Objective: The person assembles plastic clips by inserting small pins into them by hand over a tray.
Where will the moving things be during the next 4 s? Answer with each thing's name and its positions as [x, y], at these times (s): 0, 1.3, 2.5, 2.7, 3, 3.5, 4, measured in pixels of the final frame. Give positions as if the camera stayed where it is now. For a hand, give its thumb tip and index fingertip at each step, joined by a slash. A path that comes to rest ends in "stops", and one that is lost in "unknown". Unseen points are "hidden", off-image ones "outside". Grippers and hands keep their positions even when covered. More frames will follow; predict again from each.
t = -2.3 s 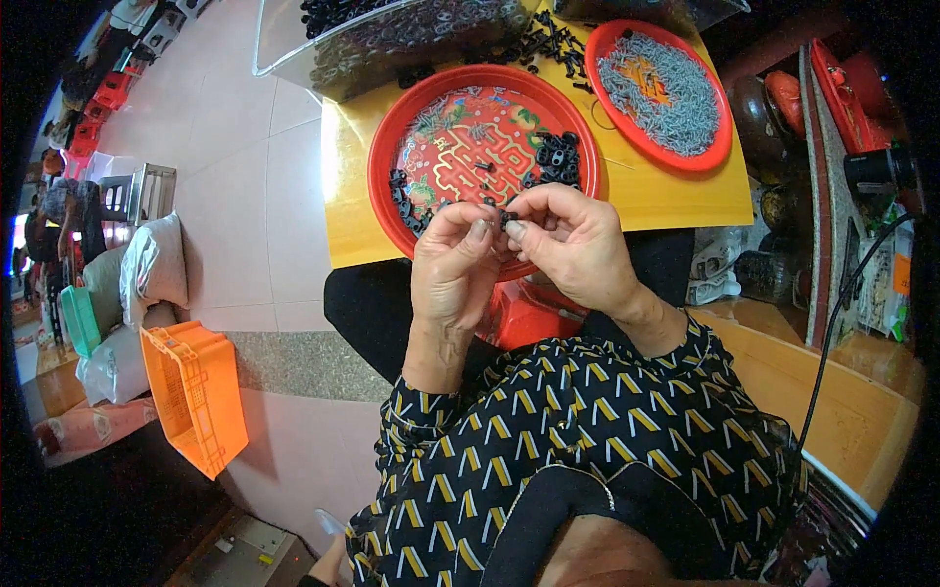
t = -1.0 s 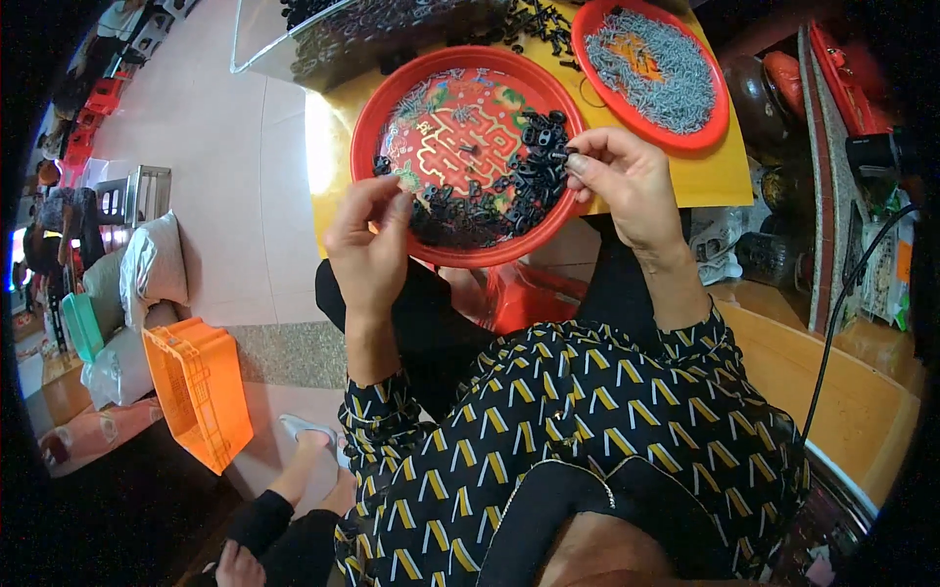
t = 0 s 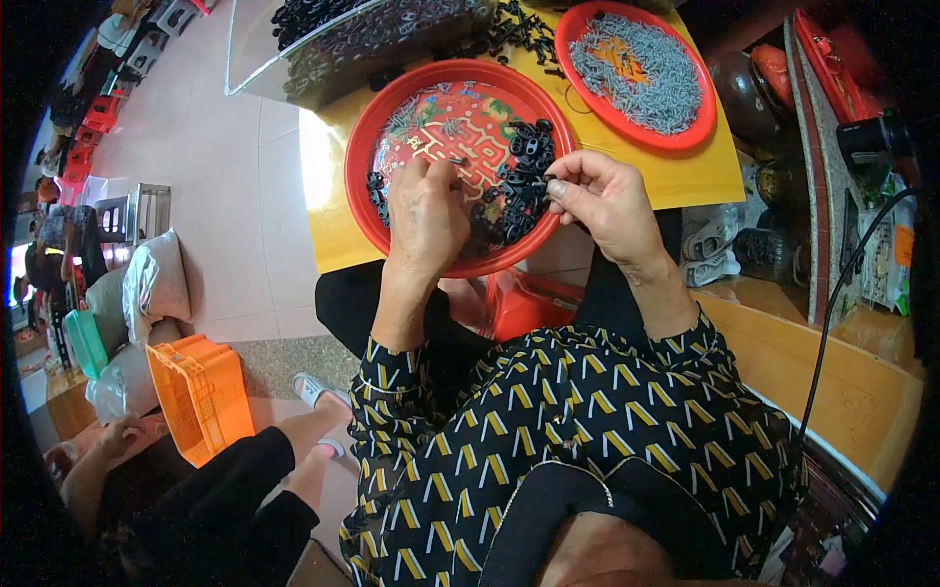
small black plastic clip lever: [546, 179] [497, 200] [490, 210] [491, 208] [491, 210] stops
black plastic clip body: hidden [481, 208] [468, 223] [470, 223] stops
left hand: [453, 193]/[459, 181] [482, 222]/[476, 196] [476, 244]/[459, 208] [479, 244]/[463, 208] [478, 244]/[464, 211] [482, 242]/[469, 209] [485, 239]/[471, 208]
right hand: [553, 189]/[546, 179] [507, 199]/[497, 192] [495, 214]/[493, 215] [494, 214]/[492, 211] [492, 216]/[493, 212] [495, 220]/[493, 215] [489, 223]/[487, 215]

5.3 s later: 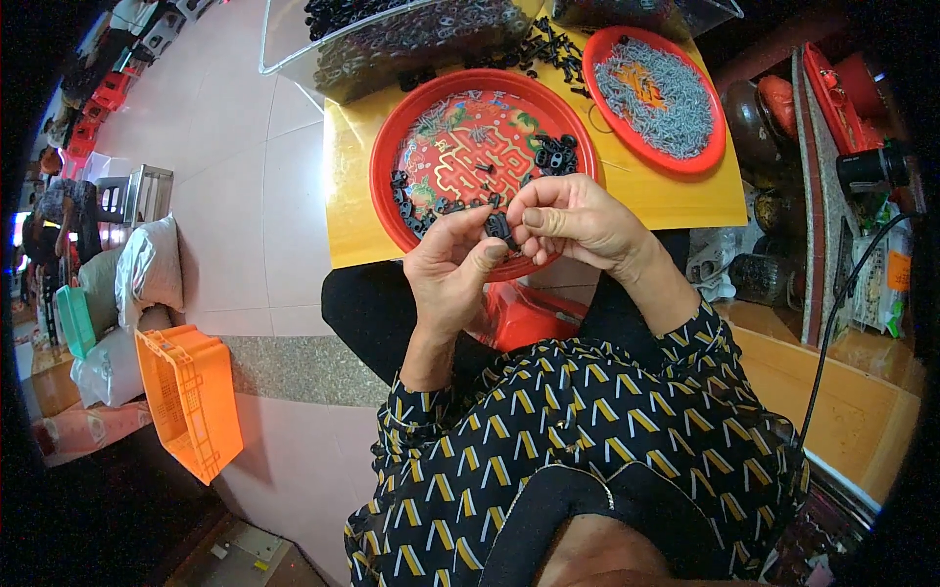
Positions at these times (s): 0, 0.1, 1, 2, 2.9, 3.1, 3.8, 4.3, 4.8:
small black plastic clip lever: hidden hidden hidden hidden [578, 193] [574, 202] [517, 224] [514, 232] [533, 220]
left hand: [502, 244]/[485, 210] [502, 244]/[488, 210] [446, 258]/[437, 248] outside [511, 189]/[518, 174] [506, 195]/[511, 183] [495, 232]/[477, 203] [505, 237]/[491, 214] [520, 226]/[515, 198]
right hand: [530, 213]/[514, 216] [525, 221]/[515, 224] [546, 173]/[540, 161] [503, 201]/[499, 192] [580, 203]/[582, 194] [576, 208]/[576, 204] [525, 232]/[520, 218] [526, 238]/[523, 229] [540, 226]/[533, 218]

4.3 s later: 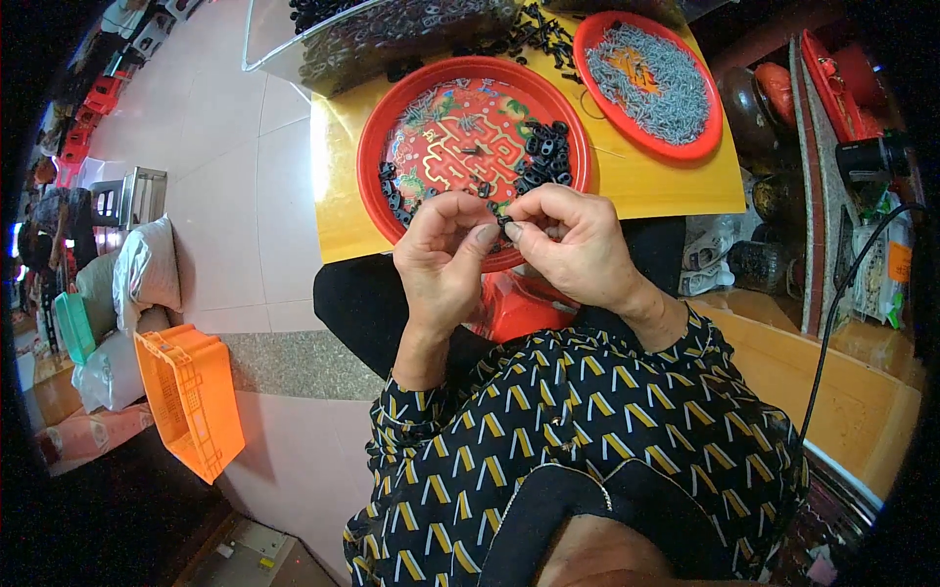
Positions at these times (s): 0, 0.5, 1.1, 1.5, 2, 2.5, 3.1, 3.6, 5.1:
small black plastic clip lever: [504, 222] [523, 209] [574, 180] [557, 188] [503, 211] [505, 208] [508, 211] [508, 212] hidden
black plastic clip body: hidden hidden hidden [497, 190] [486, 225] [478, 221] [480, 222] [484, 223] [495, 222]
left hand: [494, 226]/[479, 204] [510, 215]/[504, 187] [525, 149]/[524, 134] [496, 194]/[495, 184] [495, 235]/[493, 217] [485, 226]/[478, 206] [479, 235]/[475, 201] [483, 238]/[478, 205] [494, 234]/[491, 203]
right hand: [517, 227]/[513, 218] [530, 214]/[523, 206] [584, 185]/[577, 172] [565, 189]/[557, 188] [515, 207]/[508, 198] [511, 206]/[505, 204] [514, 214]/[507, 202] stops

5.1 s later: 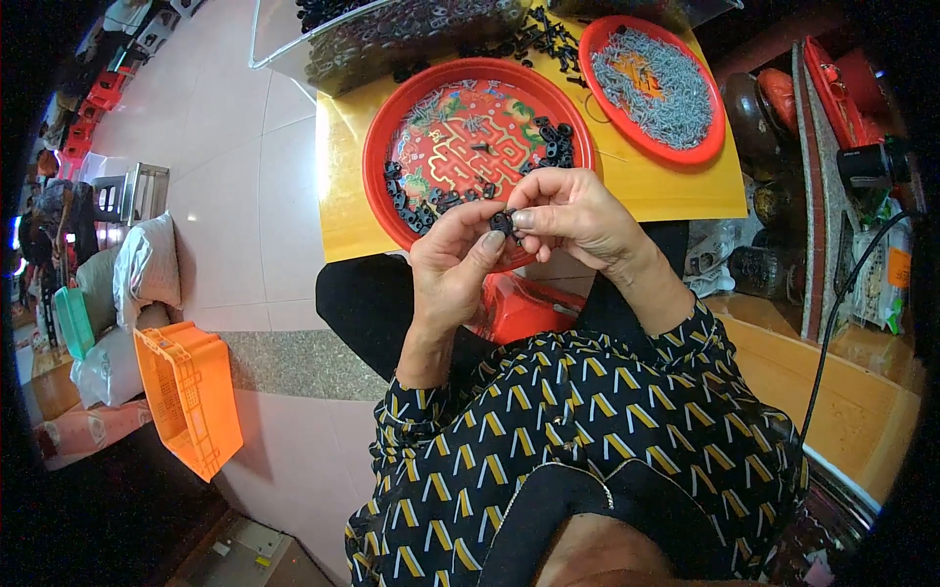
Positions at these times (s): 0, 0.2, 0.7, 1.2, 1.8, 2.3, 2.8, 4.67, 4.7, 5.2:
left hand: [499, 235]/[497, 204] [500, 239]/[499, 207] [504, 239]/[502, 210] [511, 247]/[507, 216] [516, 242]/[511, 216] [490, 229]/[484, 192] [500, 239]/[483, 193] [484, 117]/[482, 110] [482, 117]/[480, 109] [475, 181]/[477, 174]
right hand: [521, 215]/[515, 210] [522, 218]/[514, 210] [524, 220]/[521, 215] [527, 235]/[519, 219] [525, 233]/[518, 221] [528, 204]/[512, 209] [513, 217]/[516, 224] [542, 127]/[540, 119] [544, 127]/[544, 120] [527, 182]/[517, 170]

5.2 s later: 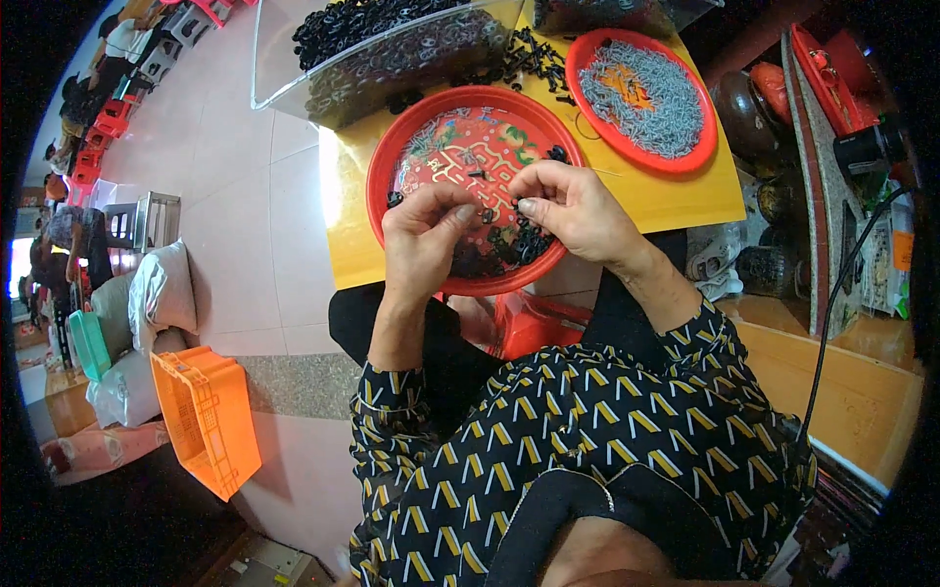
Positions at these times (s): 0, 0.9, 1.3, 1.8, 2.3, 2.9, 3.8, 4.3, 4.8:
small black plastic clip lever: [517, 203] [479, 207] [469, 204] [475, 202] [471, 205] [487, 210] [494, 233] [501, 233] [557, 201]
left hand: [471, 208]/[472, 201] [474, 218]/[471, 213] [462, 209]/[465, 208] [465, 201]/[467, 209] [453, 190]/[462, 203] [461, 226]/[465, 220] [479, 239]/[483, 233] [494, 238]/[497, 239] [439, 251]/[438, 238]
right hand: [521, 206]/[510, 195] [484, 210]/[483, 214] [474, 206]/[472, 210] [478, 201]/[479, 203] [478, 201]/[481, 198] [494, 215]/[485, 202] [499, 238]/[493, 230] [505, 238]/[501, 233] [561, 200]/[553, 192]

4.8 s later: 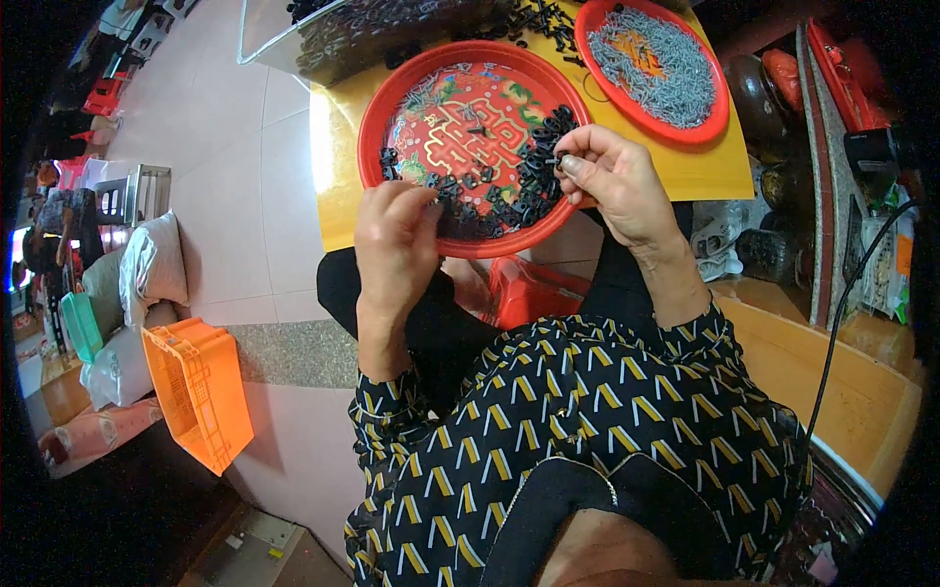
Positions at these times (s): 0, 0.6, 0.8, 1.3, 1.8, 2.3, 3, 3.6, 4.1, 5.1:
small black plastic clip lever: [561, 160] [562, 171] [548, 177] [537, 179] [523, 179] [514, 185] [498, 178] [502, 186] [506, 196] [510, 203]
black plastic clip body: hidden hidden hidden [494, 186] [479, 193] [470, 199] [475, 196] [472, 205] [481, 209] [483, 213]
left hand: [432, 211]/[432, 196] [505, 204]/[514, 190] [494, 204]/[505, 189] [480, 187]/[484, 172] [473, 202]/[470, 177] [468, 204]/[470, 182] [476, 207]/[469, 185] [477, 224]/[467, 191] [485, 226]/[472, 192] [489, 229]/[478, 196]
right hand: [566, 159]/[557, 151] [570, 175]/[563, 163] [560, 177]/[552, 165] [551, 174]/[539, 169] [535, 181]/[525, 171] [523, 187]/[518, 180] [509, 173]/[501, 167] [518, 184]/[513, 176] [507, 207]/[503, 193] [509, 211]/[510, 203]

